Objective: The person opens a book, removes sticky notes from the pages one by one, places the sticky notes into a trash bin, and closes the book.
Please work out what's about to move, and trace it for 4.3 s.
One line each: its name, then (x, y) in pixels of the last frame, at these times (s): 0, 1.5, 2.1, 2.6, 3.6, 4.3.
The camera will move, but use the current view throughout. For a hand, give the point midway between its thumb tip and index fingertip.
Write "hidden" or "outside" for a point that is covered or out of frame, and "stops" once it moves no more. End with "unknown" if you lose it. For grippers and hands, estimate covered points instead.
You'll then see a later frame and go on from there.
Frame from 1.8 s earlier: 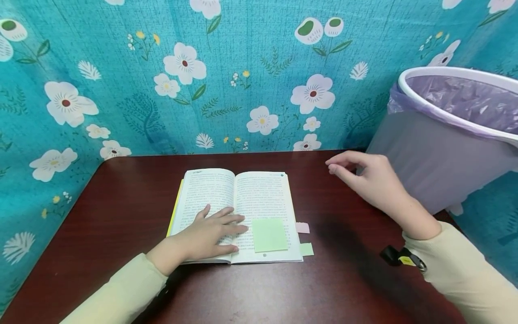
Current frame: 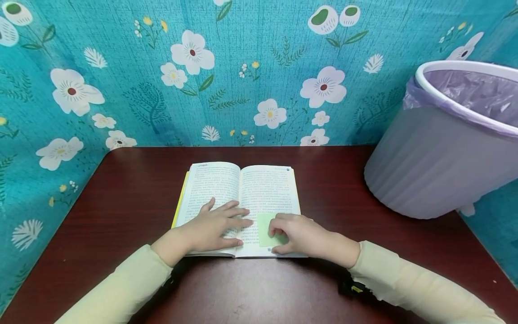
green square sticky note: (274, 229) (272, 223) (273, 222) (276, 219) (318, 194) (343, 170)
right hand: (278, 244) (270, 236) (284, 231) (297, 229) (335, 206) (365, 182)

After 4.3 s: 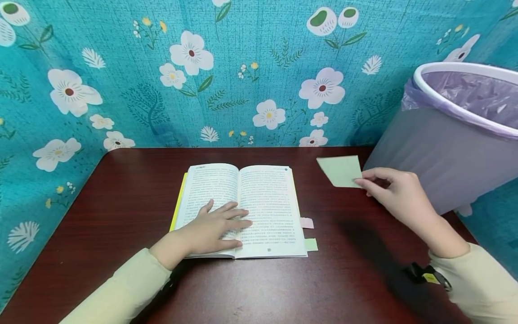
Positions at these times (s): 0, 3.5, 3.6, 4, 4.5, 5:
right hand: (364, 183) (428, 122) (419, 125) (340, 154) (313, 205) (306, 221)

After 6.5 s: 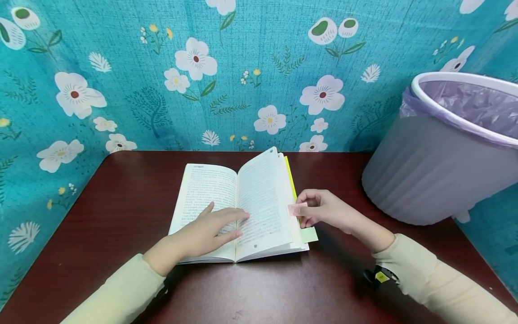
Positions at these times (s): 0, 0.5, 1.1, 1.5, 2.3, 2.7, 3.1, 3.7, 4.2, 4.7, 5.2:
narrow pink sticky tab: (297, 209) (279, 208) (284, 211) (286, 215) (293, 217) (296, 217) (297, 215) (302, 219) (312, 204) (322, 196) (329, 184)
left hand: (249, 226) (224, 185) (192, 188) (205, 193) (251, 223) (253, 225) unknown
right hand: (299, 212) (288, 213) (293, 216) (293, 219) (298, 221) (304, 219) (308, 219) (313, 224) (324, 211) (335, 197) (345, 188)

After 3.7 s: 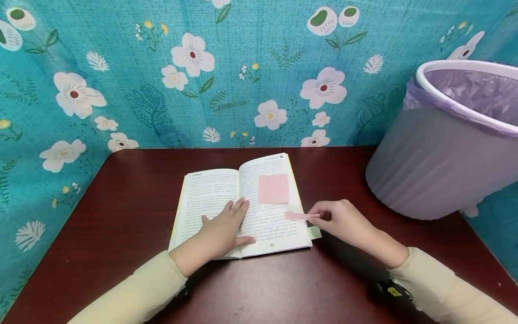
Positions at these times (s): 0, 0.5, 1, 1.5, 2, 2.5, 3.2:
narrow pink sticky tab: (302, 216) (312, 201) (322, 193) (329, 181) (337, 169) (353, 151) (437, 110)
right hand: (315, 221) (326, 207) (337, 194) (346, 184) (355, 177) (375, 164) (460, 118)

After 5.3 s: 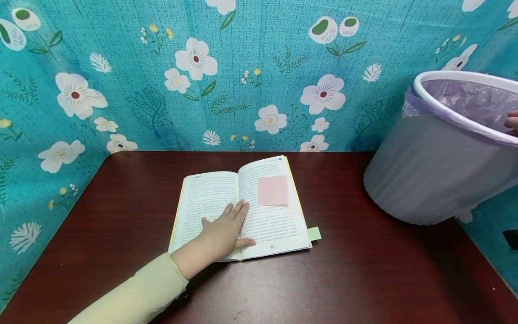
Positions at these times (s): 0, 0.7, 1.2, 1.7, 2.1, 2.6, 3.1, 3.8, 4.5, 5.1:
pink square sticky note: (273, 191) (273, 191) (273, 191) (273, 191) (273, 191) (273, 191) (275, 195) (277, 195) (306, 184) (344, 157)

